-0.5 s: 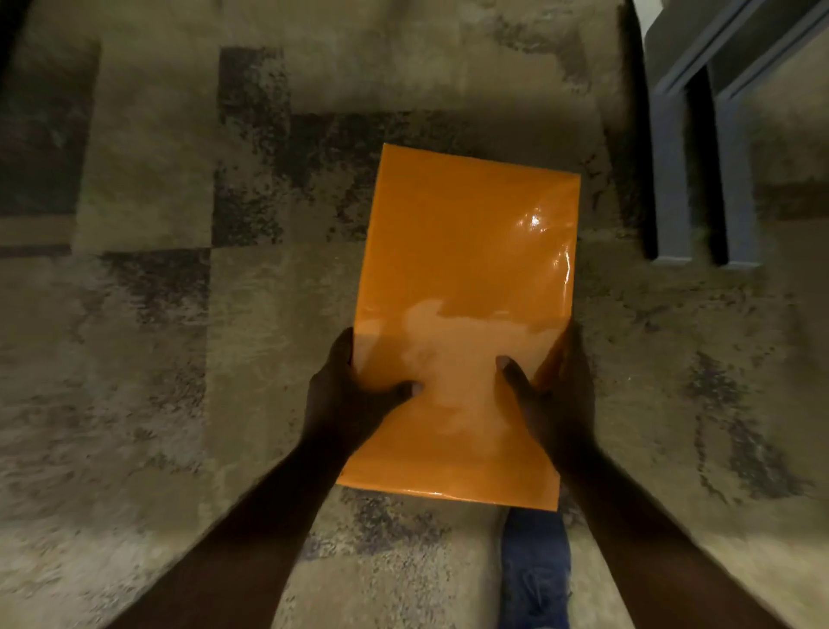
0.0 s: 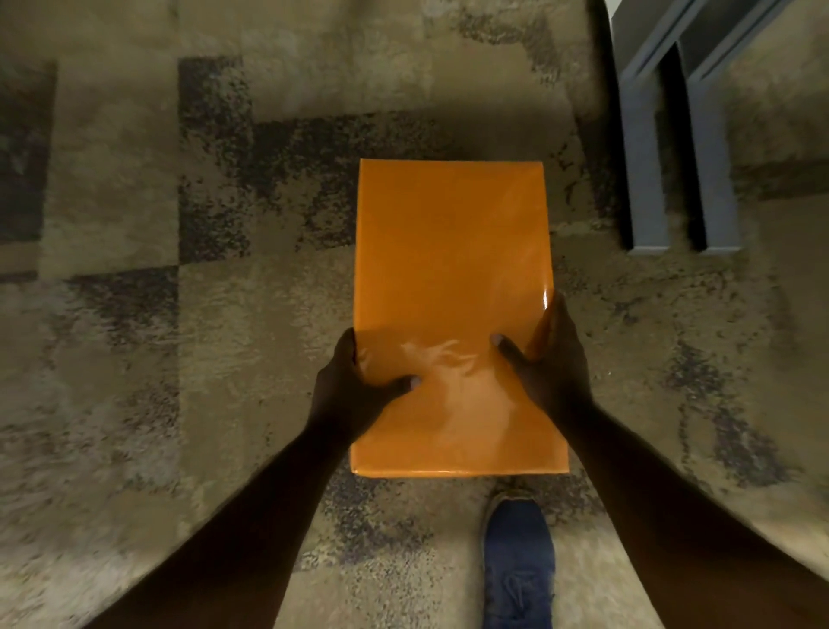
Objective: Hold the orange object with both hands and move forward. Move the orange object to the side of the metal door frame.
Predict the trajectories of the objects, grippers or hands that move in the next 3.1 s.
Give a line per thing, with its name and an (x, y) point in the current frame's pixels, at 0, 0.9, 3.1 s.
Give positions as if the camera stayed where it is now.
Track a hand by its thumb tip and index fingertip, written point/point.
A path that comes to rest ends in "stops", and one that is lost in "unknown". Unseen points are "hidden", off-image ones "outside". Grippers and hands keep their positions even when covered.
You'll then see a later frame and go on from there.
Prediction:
glossy orange box: (456, 315) (452, 308) (580, 140)
left hand: (419, 378)/(359, 325) (412, 429)/(338, 370) (507, 176)/(513, 175)
right hand: (491, 336)/(555, 290) (462, 382)/(495, 323) (652, 174)/(623, 178)

